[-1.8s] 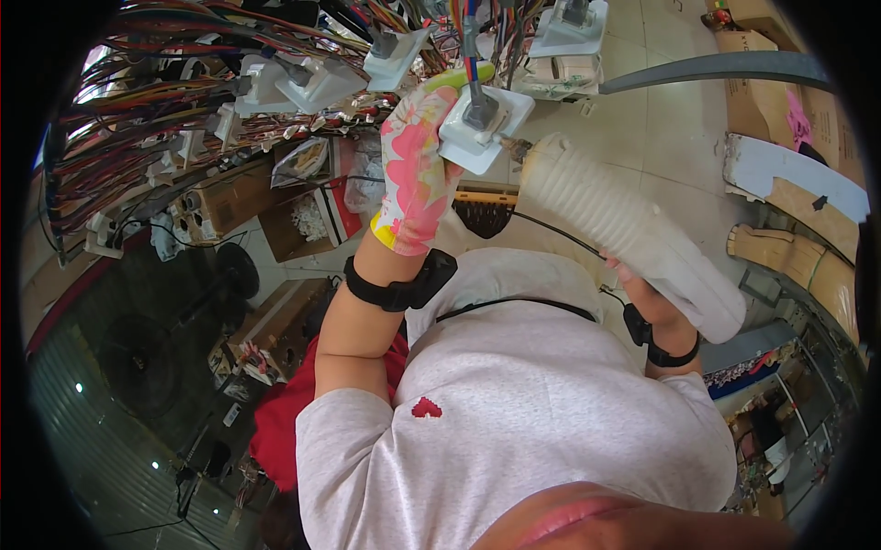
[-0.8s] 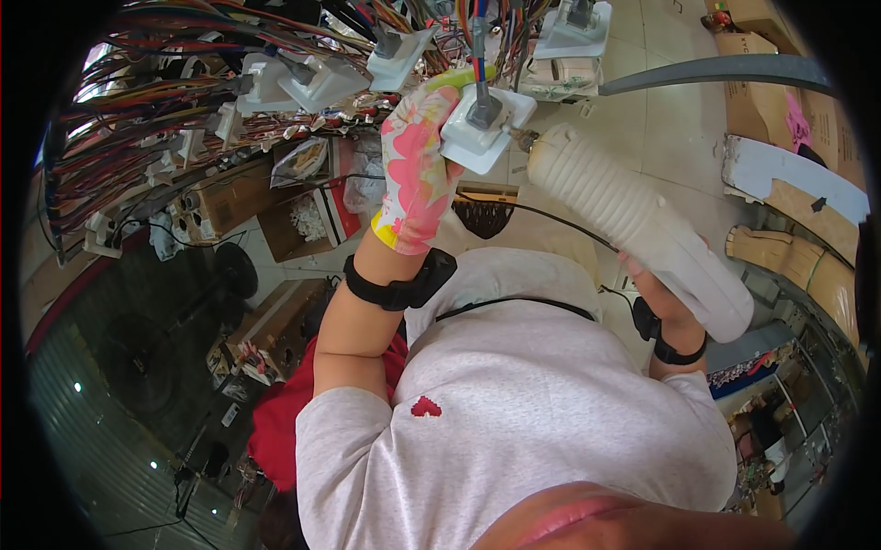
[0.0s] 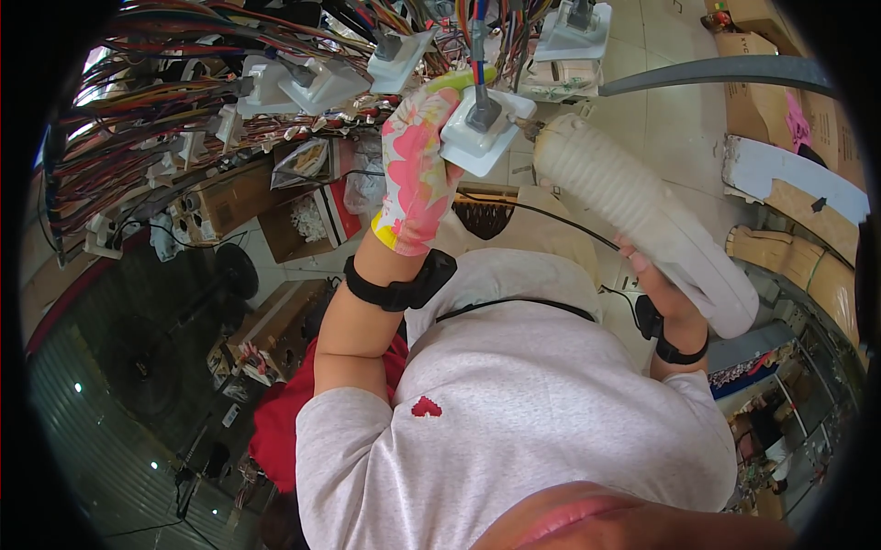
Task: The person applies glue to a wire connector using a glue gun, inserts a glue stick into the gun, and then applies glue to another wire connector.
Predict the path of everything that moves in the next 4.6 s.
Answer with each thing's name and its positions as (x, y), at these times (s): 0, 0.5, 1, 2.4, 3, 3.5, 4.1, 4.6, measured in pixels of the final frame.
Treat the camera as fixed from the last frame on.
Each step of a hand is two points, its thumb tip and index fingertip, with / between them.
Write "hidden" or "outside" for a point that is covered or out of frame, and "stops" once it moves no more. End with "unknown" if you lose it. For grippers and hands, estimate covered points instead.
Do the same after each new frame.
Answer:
white hot glue gun: (643, 221) (641, 226) (643, 227) (636, 236) (647, 226) (654, 207) (680, 195) (729, 177)
white square wire connector: (486, 128) (486, 125) (489, 124) (495, 125) (487, 131) (504, 96) (533, 44) (533, 44)
left hand: (457, 101)/(467, 84) (445, 93)/(465, 79) (443, 91)/(466, 78) (451, 105)/(476, 93) (475, 127)/(501, 108) (459, 91)/(499, 77) (526, 123)/(542, 114) (587, 77)/(601, 57)
right hand: (633, 254)/(638, 229) (634, 253)/(639, 229) (628, 263)/(651, 220) (625, 260)/(642, 217) (635, 261)/(641, 227) (630, 259)/(654, 204) (665, 247)/(662, 189) (733, 231)/(719, 181)

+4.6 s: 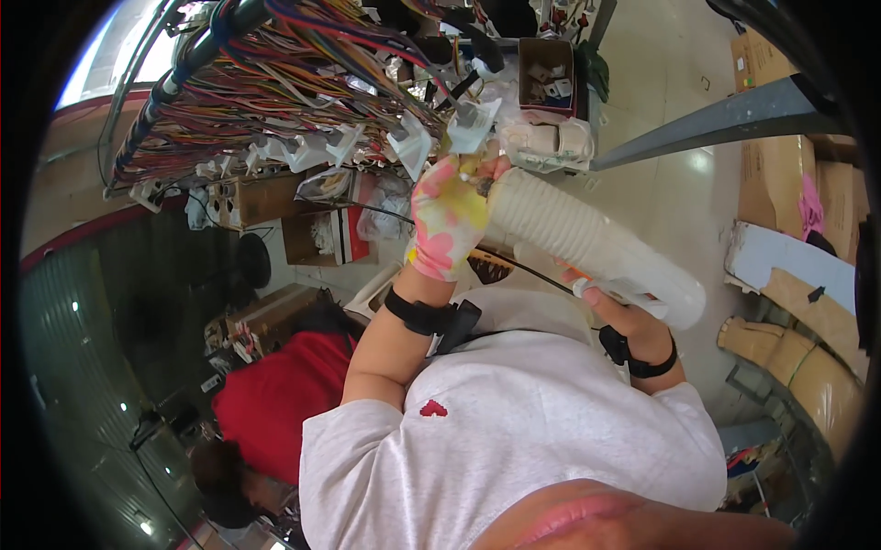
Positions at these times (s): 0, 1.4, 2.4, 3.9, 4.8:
white hot glue gun: (593, 245) (561, 268) (571, 259) (568, 262) (580, 253)
white square wire connector: (472, 126) (449, 181) stops
left hand: (447, 163)/(470, 144) (457, 226)/(450, 198) (463, 217)/(456, 197) (463, 227)/(456, 206) (462, 213)/(459, 195)
right hand: (588, 296)/(582, 249) (557, 291)/(548, 275) (565, 282)/(557, 267) (566, 288)/(560, 275) (576, 280)/(569, 272)

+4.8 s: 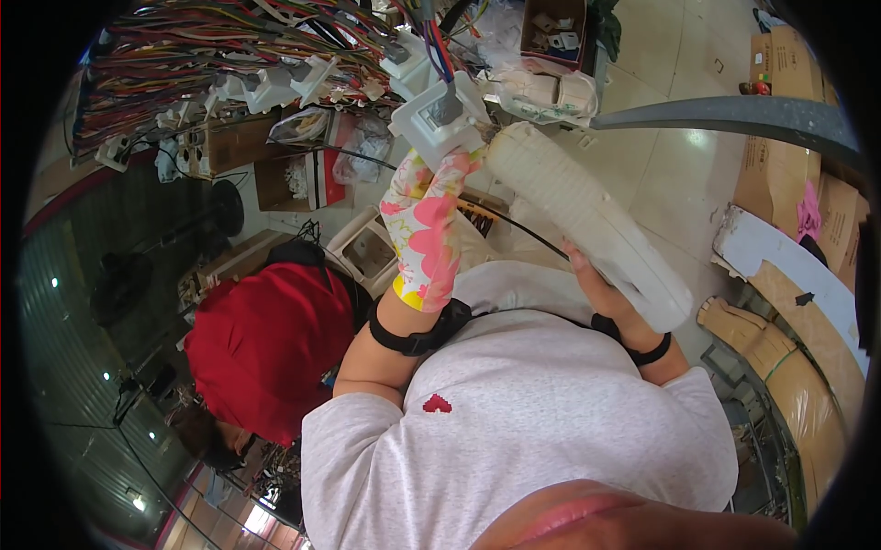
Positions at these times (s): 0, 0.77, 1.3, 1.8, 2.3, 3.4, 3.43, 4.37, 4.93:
left hand: (456, 163)/(454, 140) (456, 179)/(446, 151) (457, 172)/(453, 145) (456, 172)/(457, 148) (463, 174)/(455, 148) (419, 172)/(430, 149) (416, 171)/(427, 146) (419, 165)/(428, 137) (417, 170)/(423, 145)
right hand: (582, 253)/(575, 243) (568, 260)/(562, 246) (579, 255)/(573, 247) (579, 260)/(573, 254) (582, 259)/(576, 250) (569, 265)/(567, 248) (569, 266)/(567, 249) (573, 253)/(567, 240) (571, 257)/(565, 242)

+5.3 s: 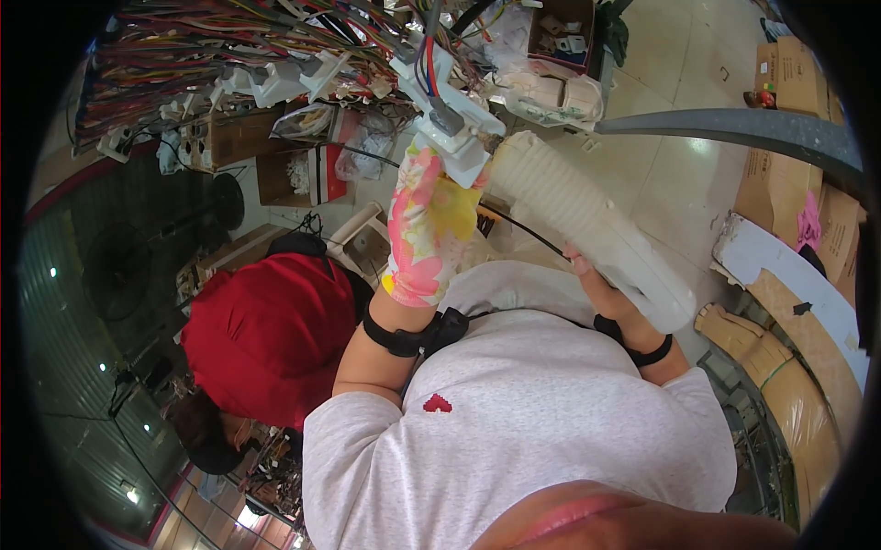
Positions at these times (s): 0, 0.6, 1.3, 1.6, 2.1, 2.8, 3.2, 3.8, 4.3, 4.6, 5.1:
white hot glue gun: (592, 230) (584, 239) (596, 255) (597, 248) (593, 249) (590, 248) (594, 243) (593, 243) (595, 249) (584, 256) (583, 257)
white square wire connector: (458, 132) (457, 133) (456, 145) (442, 179) (433, 180) stops
left hand: (429, 158)/(440, 132) (423, 165)/(431, 144) (413, 169)/(440, 129) (415, 154)/(455, 142) (404, 175)/(434, 156) (422, 162)/(436, 152) (425, 143)/(444, 155) (437, 139)/(430, 149) (428, 146)/(425, 146) (432, 148)/(430, 145) (437, 144)/(428, 144)
right hand: (581, 256)/(575, 246) (578, 267)/(573, 250) (576, 302)/(587, 250) (578, 282)/(581, 256) (579, 271)/(577, 252) (579, 271)/(581, 247) (585, 268)/(582, 250) (585, 269)/(583, 238) (583, 272)/(588, 236) (578, 279)/(582, 241) (579, 281)/(583, 242)

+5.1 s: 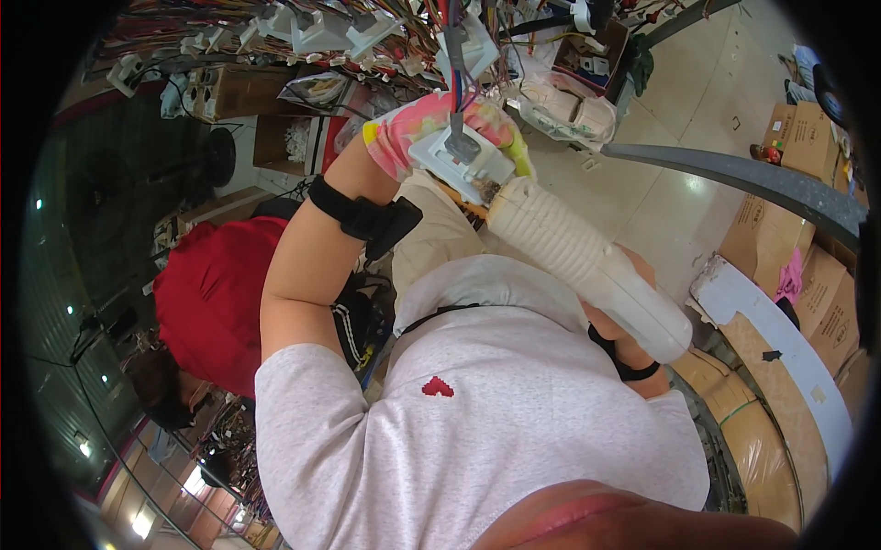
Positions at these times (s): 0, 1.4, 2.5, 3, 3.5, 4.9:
white hot glue gun: (588, 267) (607, 253) (616, 272) (581, 277) (589, 274) (599, 284)
white square wire connector: (461, 161) (457, 169) (487, 127) (491, 136) stops
left hand: (471, 130)/(460, 128) (449, 133)/(458, 140) (449, 136)/(491, 135) (447, 117)/(480, 106) (439, 130)/(465, 103) (444, 108)/(470, 93)
right hand: (580, 289)/(590, 252) (589, 280)/(600, 256) (588, 324)/(585, 291) (565, 301)/(567, 276) (574, 298)/(576, 276) (591, 311)/(615, 285)

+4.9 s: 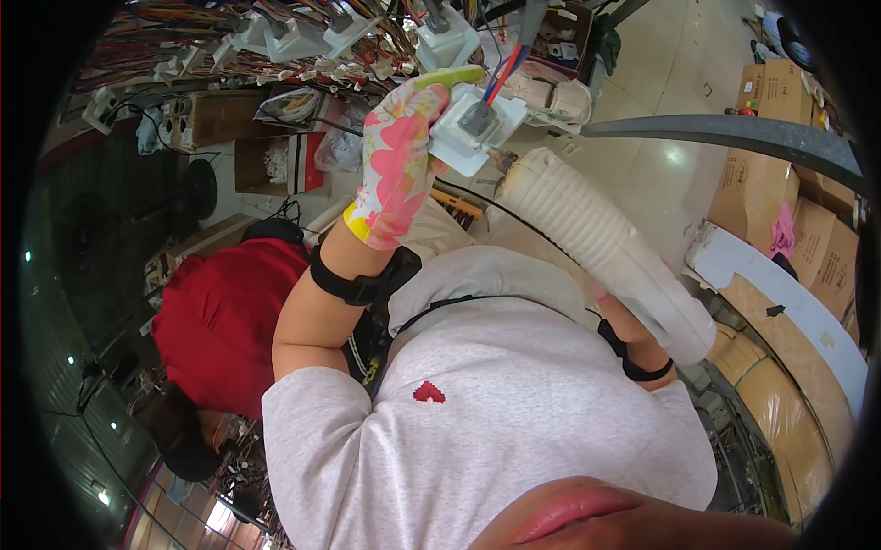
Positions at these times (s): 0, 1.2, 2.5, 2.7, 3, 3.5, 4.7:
white hot glue gun: (604, 252) (609, 251) (498, 204) (413, 189) (310, 181) (313, 154) (283, 158)
white square wire connector: (476, 128) (474, 126) (511, 35) stops
left hand: (434, 93)/(456, 79) (439, 111)/(455, 84) (511, 244)/(509, 202) (486, 241)/(477, 192) (378, 204)/(367, 182) (336, 167)/(339, 157) (321, 184)/(317, 171)
right hand: (600, 280)/(620, 249) (602, 280)/(613, 258) (510, 257)/(506, 199) (438, 241)/(418, 186) (386, 196)/(380, 169) (403, 115)/(401, 103) (411, 127)/(420, 121)

